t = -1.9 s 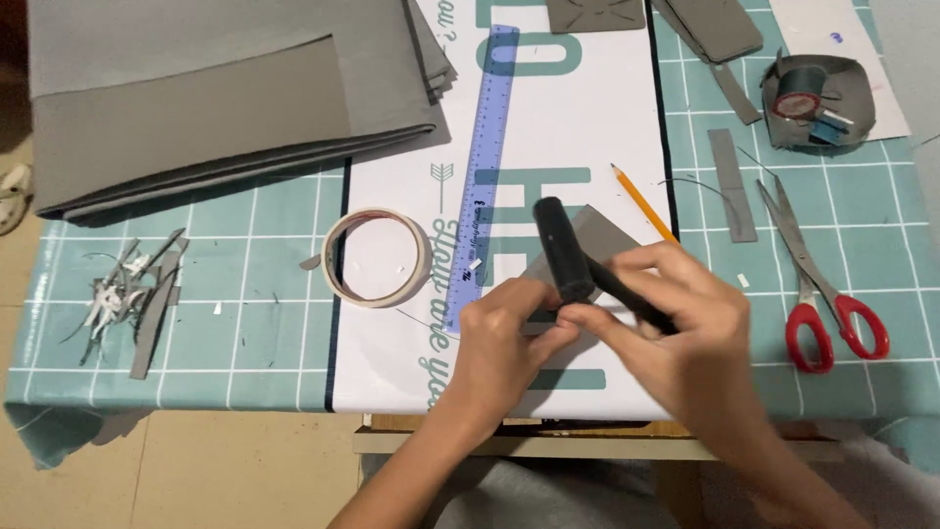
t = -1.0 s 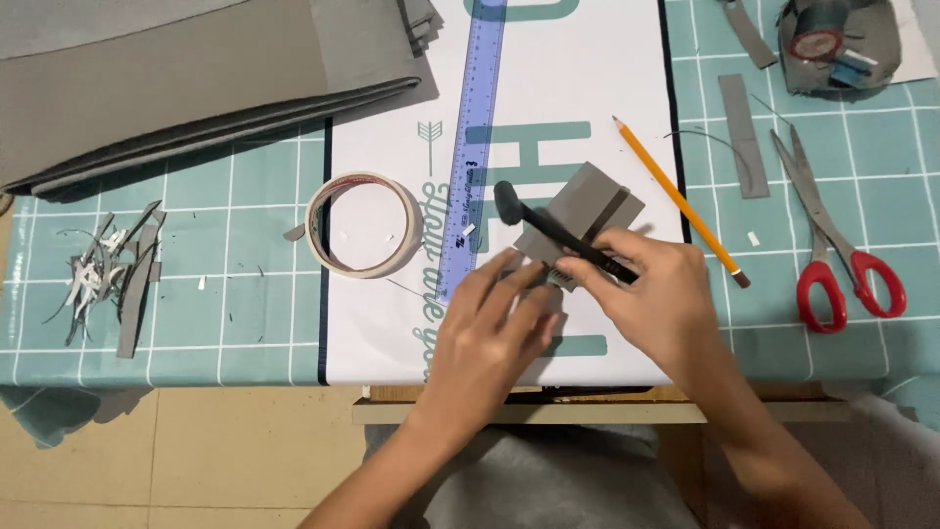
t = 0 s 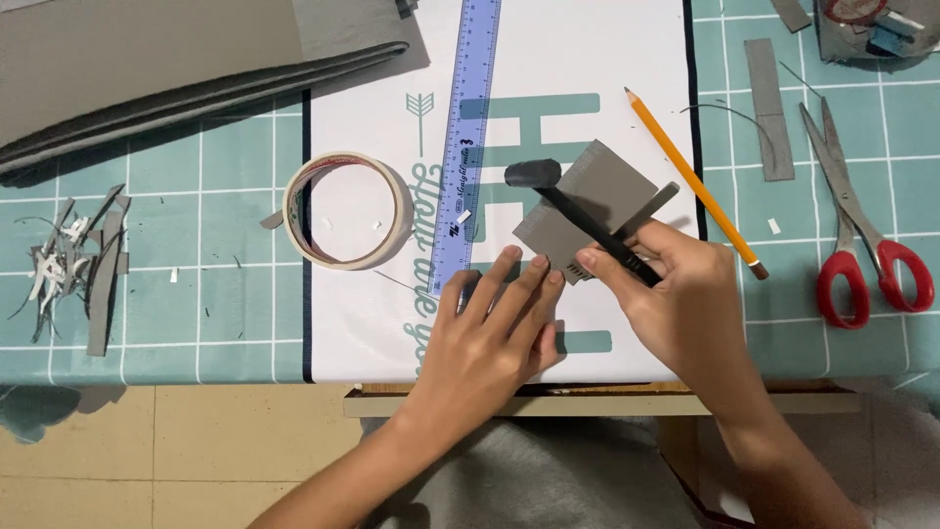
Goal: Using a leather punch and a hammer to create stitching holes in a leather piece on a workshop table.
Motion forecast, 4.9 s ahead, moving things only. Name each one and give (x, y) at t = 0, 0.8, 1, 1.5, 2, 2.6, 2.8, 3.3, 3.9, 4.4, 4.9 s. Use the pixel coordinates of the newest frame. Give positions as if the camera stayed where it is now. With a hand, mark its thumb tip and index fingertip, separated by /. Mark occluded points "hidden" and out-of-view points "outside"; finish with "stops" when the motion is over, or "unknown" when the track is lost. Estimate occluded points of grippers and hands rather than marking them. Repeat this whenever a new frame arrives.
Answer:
small black hammer: (580, 219) (581, 227) (584, 227) (579, 223) (577, 221) (575, 222) (573, 222) (571, 226) (557, 242) (547, 258) (599, 312)
metal pronged leather punch: (629, 229) (625, 237) (625, 238) (619, 233) (619, 230) (620, 232) (617, 232) (616, 233) (605, 242) (603, 250) (586, 254)
left hand: (552, 318)/(559, 276) (556, 319)/(560, 275) (554, 320)/(559, 276) (554, 318)/(560, 276) (552, 313)/(555, 274) (552, 313)/(555, 274) (553, 313)/(556, 274) (554, 316)/(563, 280) (555, 316)/(562, 281) (542, 324)/(525, 301) (601, 255)/(579, 255)
right hand: (595, 252)/(599, 248) (584, 257)/(593, 255) (579, 257)/(590, 251) (575, 255)/(586, 251) (574, 256)/(586, 249) (574, 255)/(606, 271) (574, 254)/(608, 274) (571, 253)/(610, 276) (569, 255)/(590, 271) (576, 271)/(576, 257) (622, 344)/(629, 309)

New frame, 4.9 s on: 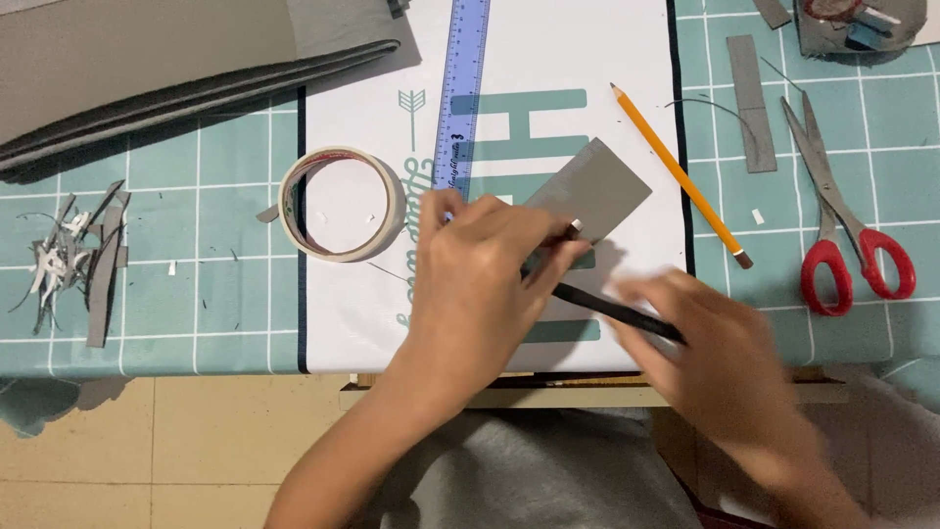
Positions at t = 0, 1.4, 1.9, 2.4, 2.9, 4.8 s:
small black hammer: (585, 300) (712, 248) (847, 223) (818, 240) (675, 272) (683, 260)
metal pronged leather punch: (567, 240) (566, 250) (569, 259) (563, 247) (561, 255) (567, 256)
left hand: (581, 240)/(559, 240) (568, 266)/(560, 250) stops
right hand: (606, 331)/(613, 297) (822, 339)/(795, 324) (814, 339)/(775, 319) (724, 359)/(704, 331) (764, 363)/(750, 367) (735, 339)/(750, 354)

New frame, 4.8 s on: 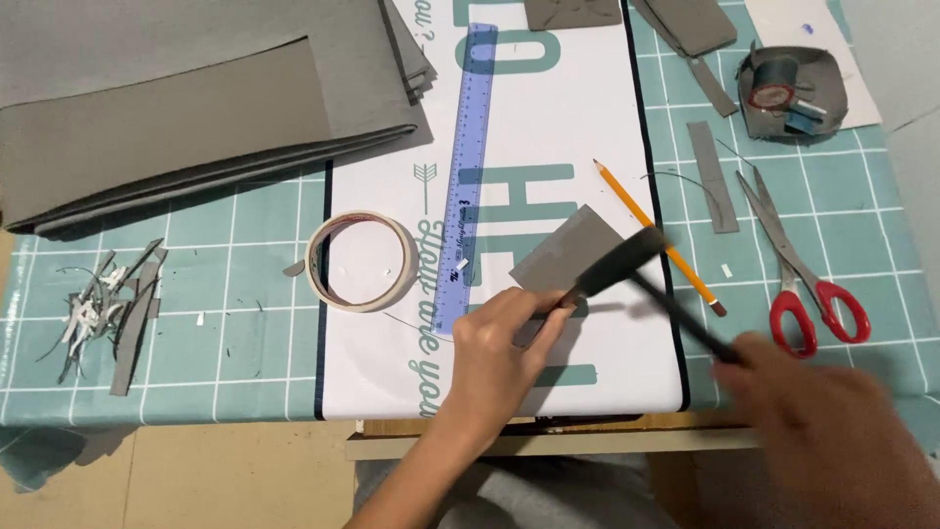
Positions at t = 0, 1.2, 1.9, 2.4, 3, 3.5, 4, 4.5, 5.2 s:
small black hammer: (668, 304) (575, 343) (620, 178) (584, 187) stops
metal pronged leather punch: (567, 300) hidden (555, 286) (566, 290) (575, 265) (674, 230) (670, 306) (679, 320) (717, 279)
gray rectangular leather piece: (568, 256) (568, 256) (568, 256) (568, 256) (568, 256) (556, 257) (551, 263) (584, 327) (592, 353)
left hand: (564, 307)/(561, 299) (546, 291)/(548, 309) (564, 307)/(555, 292) (562, 302)/(555, 289) (543, 343)/(532, 314) (533, 341)/(536, 321) (508, 316)/(502, 295) (550, 330)/(534, 299) (563, 378)/(578, 348)
right hand: (720, 375)/(736, 388) (560, 279)/(554, 284) (626, 211)/(621, 202) (548, 322)/(552, 252) (552, 281)/(554, 284) (626, 238)/(616, 233) (636, 300)/(619, 305) (652, 312)/(630, 315) (673, 295)/(675, 297)

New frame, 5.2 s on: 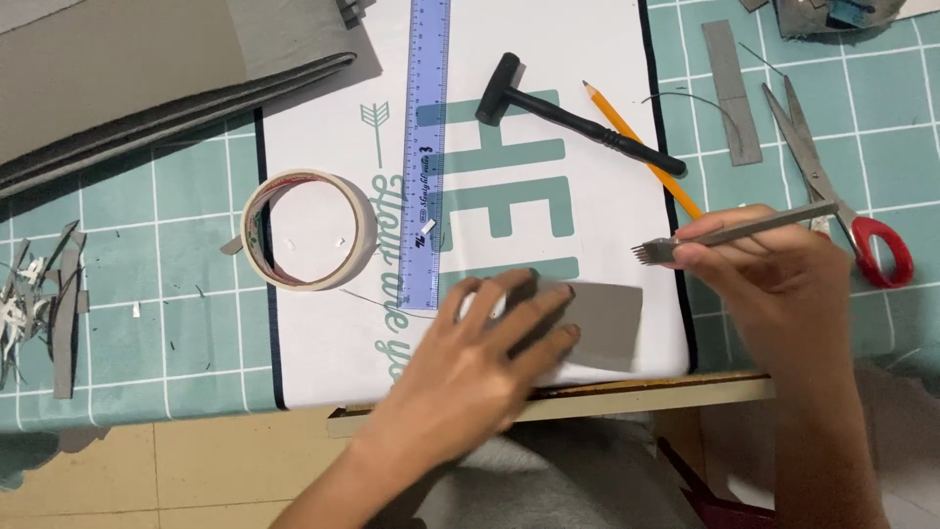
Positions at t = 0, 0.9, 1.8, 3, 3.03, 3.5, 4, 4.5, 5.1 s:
metal pronged leather punch: (734, 232) (690, 265) (689, 276) (688, 283) stops
gray rectangular leather piece: (582, 326) (545, 249) (556, 239) stops
left hand: (548, 357)/(564, 323) (584, 326)/(549, 310) (555, 305)/(576, 287) stops
right hand: (679, 253)/(681, 256) (641, 275)/(640, 266) (642, 277)/(644, 275) (641, 277)/(641, 281) stops

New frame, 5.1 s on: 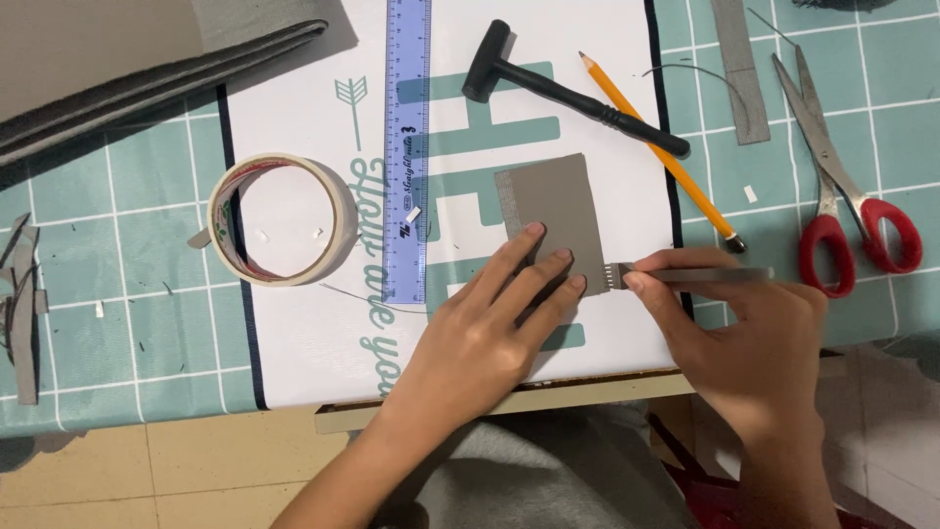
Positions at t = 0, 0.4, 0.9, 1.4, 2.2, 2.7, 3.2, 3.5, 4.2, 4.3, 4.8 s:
metal pronged leather punch: (689, 275) (685, 281) (680, 286) (682, 282) (625, 265) (606, 225) (657, 183) (680, 193) (559, 139) stops
gray rectangular leather piece: (552, 226) (552, 226) (552, 226) (552, 226) (586, 208) (606, 207) (601, 206) (575, 205) (577, 224) stops
left hand: (551, 300)/(573, 280) (547, 300)/(572, 279) (547, 298)/(571, 279) (545, 296)/(571, 280) (535, 284)/(548, 262) (556, 301)/(579, 285) (598, 327)/(575, 286) (548, 277)/(513, 232) (579, 314)/(548, 247) (577, 311)/(550, 243) (569, 298)/(547, 234)
right hand: (640, 268)/(640, 274) (635, 275)/(641, 272) (630, 280)/(642, 275) (632, 276)/(638, 275) (595, 283)/(616, 271) (585, 283)/(600, 252) (611, 238)/(619, 214) (624, 225)/(646, 205) (516, 171)/(544, 131) (512, 165)/(551, 151) (512, 178)/(554, 142)

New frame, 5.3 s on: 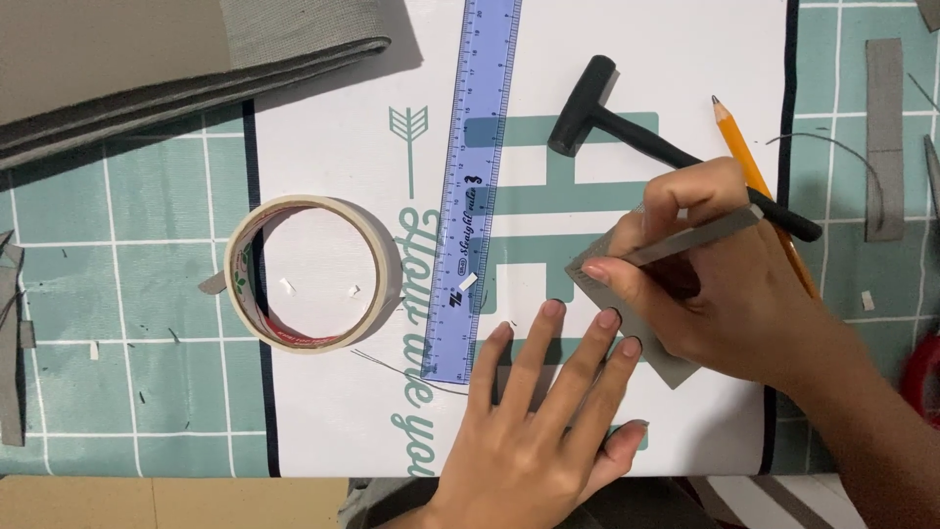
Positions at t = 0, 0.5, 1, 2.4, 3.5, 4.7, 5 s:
small black hammer: (664, 153) (664, 153) (664, 153) (664, 153) (664, 153) (838, 216) (783, 284)
metal pronged leather punch: (670, 244) (669, 248) (669, 248) (669, 248) (649, 265) (627, 303) (620, 296)
left hand: (650, 424)/(630, 343) (648, 422)/(631, 344) (649, 420)/(632, 346) (647, 420)/(632, 346) (643, 419)/(622, 367) (625, 320)/(612, 311) (616, 316)/(602, 317)
right hand: (598, 266)/(658, 241) (599, 268)/(645, 242) (597, 268)/(645, 242) (602, 268)/(647, 253) (586, 281)/(622, 267) (934, 357)/(880, 301) outside/(901, 379)

